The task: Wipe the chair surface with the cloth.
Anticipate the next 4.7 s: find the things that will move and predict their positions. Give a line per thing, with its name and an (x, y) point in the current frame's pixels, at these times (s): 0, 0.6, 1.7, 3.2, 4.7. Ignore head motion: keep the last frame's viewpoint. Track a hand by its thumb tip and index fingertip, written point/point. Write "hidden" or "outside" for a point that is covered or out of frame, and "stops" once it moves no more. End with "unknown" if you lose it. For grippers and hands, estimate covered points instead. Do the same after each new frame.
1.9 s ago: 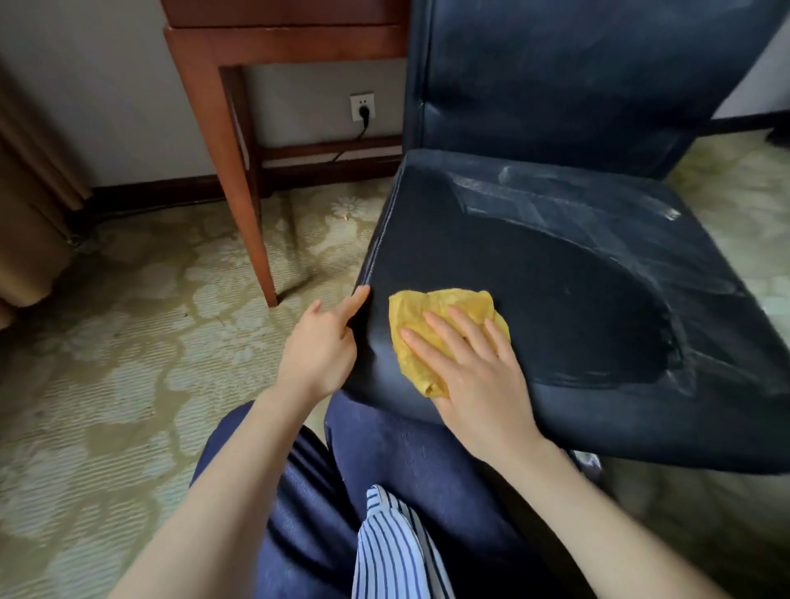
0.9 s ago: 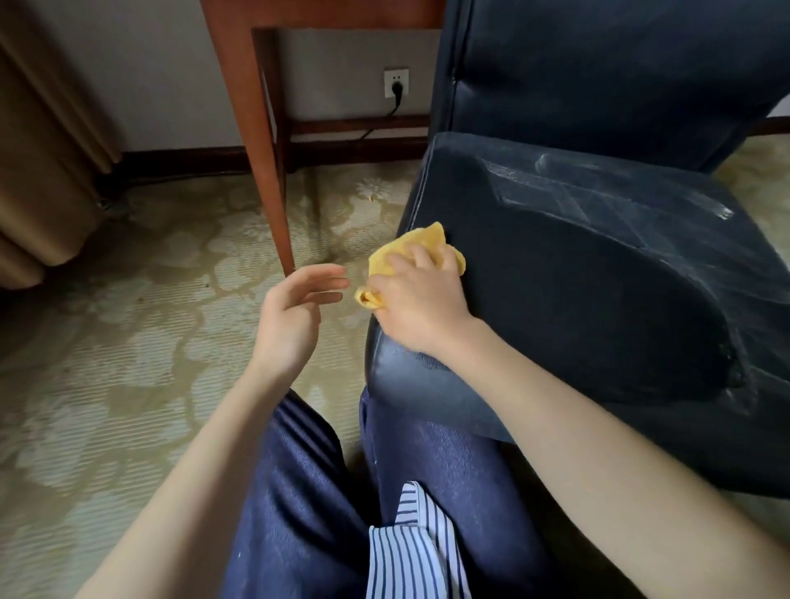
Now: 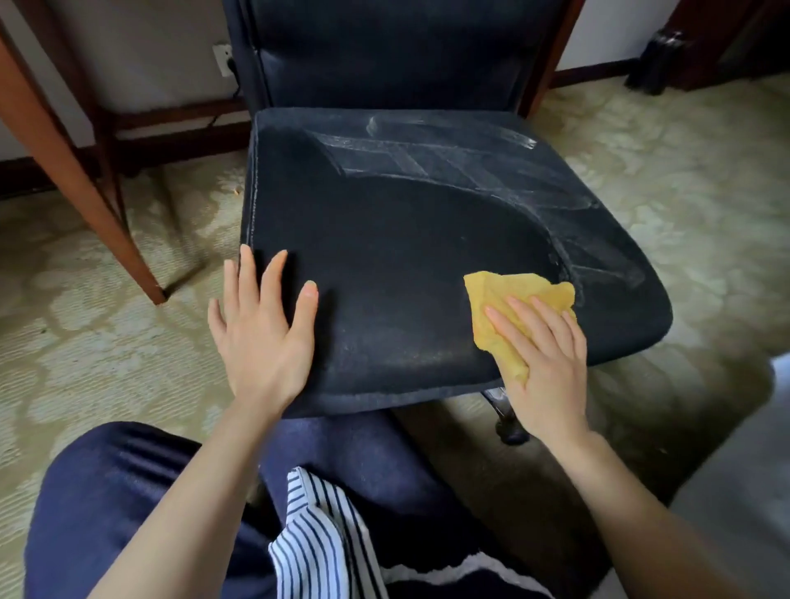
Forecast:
yellow cleaning cloth: (513, 315) (305, 243) (468, 359) (503, 293) (459, 326)
black leather swivel chair: (413, 204) (398, 202) (411, 205) (437, 211) (437, 218)
left hand: (306, 286)/(281, 254) (163, 263)/(210, 241) (278, 309)/(254, 268) (360, 284)/(345, 234) (355, 279)/(345, 233)
right hand: (499, 343)/(490, 302) (274, 276)/(260, 244) (504, 402)/(441, 390) (500, 332)/(480, 296) (450, 381)/(424, 350)

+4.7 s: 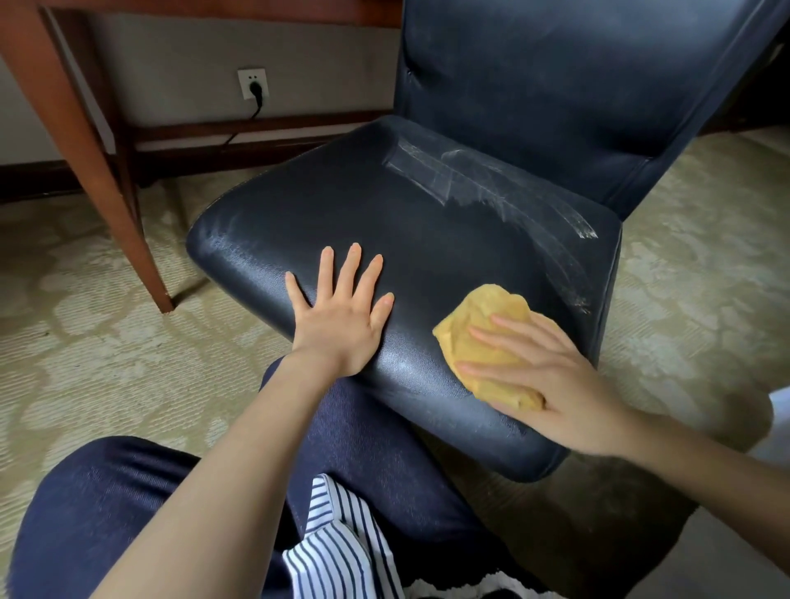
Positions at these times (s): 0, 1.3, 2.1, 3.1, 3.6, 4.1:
yellow cleaning cloth: (490, 343) (311, 332) (541, 324) (539, 364) (501, 368) (639, 285)
black leather swivel chair: (463, 241) (479, 228) (487, 234) (488, 230) (498, 231) (492, 237)
left hand: (386, 294)/(376, 251) (340, 235)/(336, 223) (364, 262)/(331, 227) (478, 317)/(467, 274) (444, 315)/(442, 270) (443, 313)/(444, 272)
right hand: (481, 396)/(455, 365) (299, 377)/(309, 375) (529, 354)/(511, 327) (508, 375)/(523, 336) (481, 381)/(478, 348) (638, 268)/(652, 266)

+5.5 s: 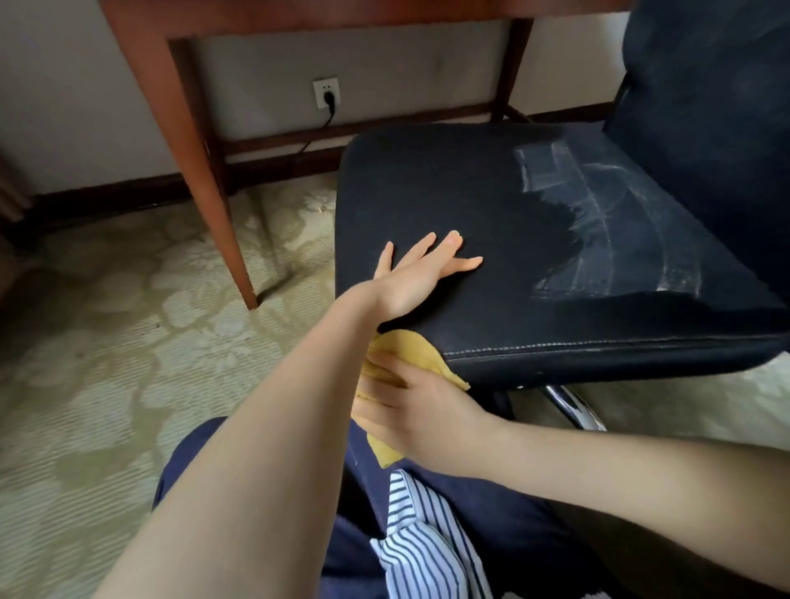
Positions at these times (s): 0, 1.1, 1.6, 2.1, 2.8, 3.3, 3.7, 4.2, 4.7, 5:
yellow cleaning cloth: (405, 377) (767, 288) (605, 273) (625, 312) (780, 314) (631, 324) (671, 288) (716, 237) (607, 249) (628, 299)
left hand: (456, 237)/(488, 259) (528, 255)/(507, 232) (496, 251)/(488, 225) (480, 249)/(467, 221) (487, 250)/(475, 228) (489, 252)/(475, 227) (487, 253)/(474, 230) (506, 253)/(476, 230) (498, 251)/(470, 226) (498, 251)/(473, 223)
right hand: (392, 415)/(360, 392) (741, 291)/(731, 278) (549, 275)/(541, 249) (602, 336)/(584, 292) (749, 306)/(775, 286) (587, 335)/(581, 293) (643, 295)/(640, 262) (694, 226)/(700, 239) (566, 257)/(556, 235) (623, 315)/(597, 281)

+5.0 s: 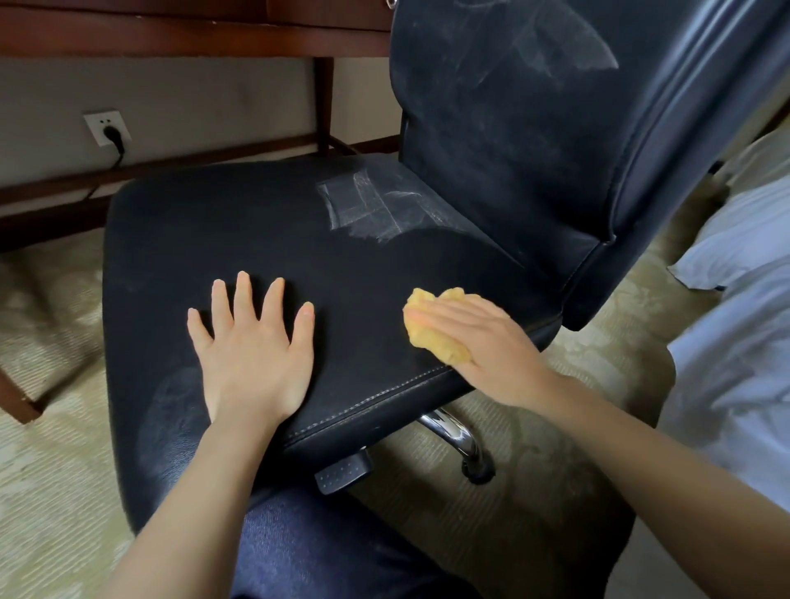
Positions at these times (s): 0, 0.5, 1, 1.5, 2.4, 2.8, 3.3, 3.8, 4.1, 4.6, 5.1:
yellow cleaning cloth: (437, 325) (495, 241) (393, 261) (402, 390) (480, 231) (472, 262) (444, 416) (484, 274) (472, 232) (527, 273) (396, 334)
black leather swivel chair: (380, 270) (381, 266) (379, 258) (389, 269) (373, 264) (366, 262) (372, 263) (369, 263) (355, 253) (341, 251) (338, 252)
left hand: (301, 304)/(274, 275) (317, 309)/(295, 270) (346, 298)/(339, 261) (290, 362)/(258, 303) (373, 392)/(328, 327) (422, 421)/(366, 337) (341, 473)/(324, 329) (366, 475)/(330, 350) (451, 439)/(382, 330) (372, 368)/(303, 284) (218, 333)/(155, 307)
right hand: (436, 341)/(408, 313) (496, 246)/(492, 249) (357, 267)/(348, 247) (388, 421)/(354, 380) (447, 241)/(457, 234) (461, 267)/(460, 249) (437, 448)/(426, 423) (477, 285)/(474, 270) (469, 229)/(467, 222) (524, 275)/(528, 268) (374, 359)/(374, 334)

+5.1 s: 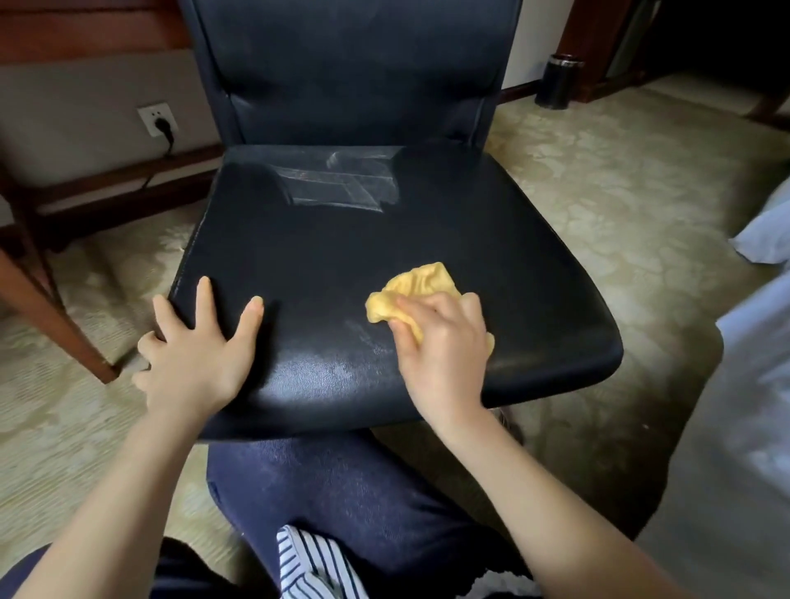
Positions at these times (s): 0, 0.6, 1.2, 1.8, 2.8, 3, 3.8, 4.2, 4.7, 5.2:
yellow cleaning cloth: (417, 300) (521, 311) (566, 253) (450, 388) (397, 334) (450, 346) (370, 235) (340, 278) (384, 190) (338, 172)
black leather swivel chair: (364, 225) (362, 231) (346, 243) (347, 245) (337, 254) (339, 255) (324, 245) (320, 241) (322, 235) (320, 231)
left hand: (258, 298)/(205, 276) (339, 356)/(245, 304) (402, 419)/(366, 324) (357, 422)/(321, 290) (375, 418)/(328, 301) (399, 407)/(346, 300) (360, 324)/(365, 318) (281, 259)/(265, 226) (284, 249)/(267, 223) (281, 249)/(268, 230)
right hand: (396, 323)/(397, 300) (511, 322)/(518, 303) (560, 256)/(573, 246) (450, 406)/(440, 387) (388, 356)/(379, 333) (441, 369)/(433, 339) (349, 228)/(355, 233) (342, 299)/(323, 281) (386, 195)/(369, 193) (323, 172)/(319, 182)

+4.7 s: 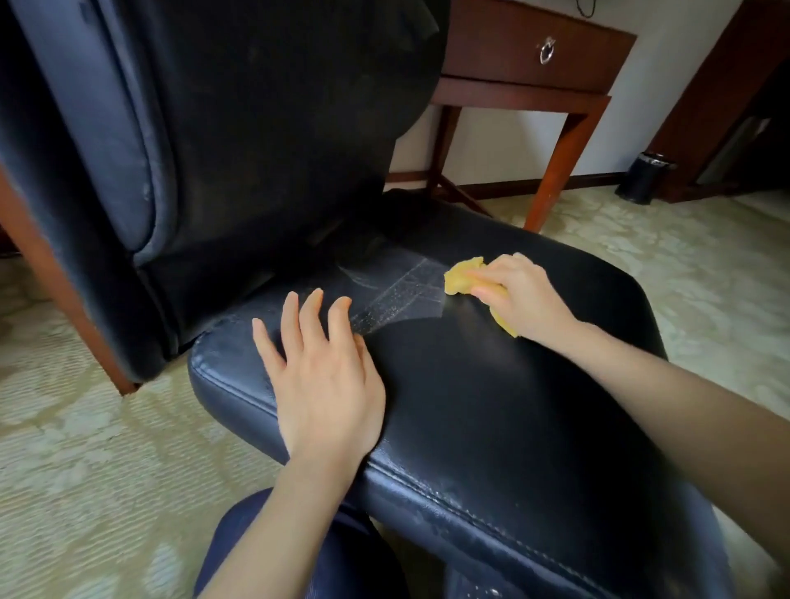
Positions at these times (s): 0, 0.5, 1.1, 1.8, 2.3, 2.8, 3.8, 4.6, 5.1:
yellow cleaning cloth: (473, 283) (426, 253) (447, 396) (396, 224) (391, 294) (387, 322) (344, 251) (362, 301) (322, 243)
black leather swivel chair: (395, 327) (391, 319) (390, 335) (373, 315) (382, 312) stops
left hand: (349, 337)/(337, 301) (345, 337)/(336, 308) (343, 333)/(332, 301) (344, 334)/(336, 303) (336, 326)/(327, 297) (332, 324)/(323, 294) (315, 313)/(312, 284) (310, 313)/(289, 274) (323, 423)/(174, 313)
right hand: (474, 288)/(455, 282) (410, 249)/(402, 257) (456, 414)/(431, 388) (399, 219)/(396, 209) (396, 304)/(376, 294) (398, 332)/(377, 318) (345, 256)/(327, 257) (375, 312)/(351, 299) (332, 235)/(318, 230)

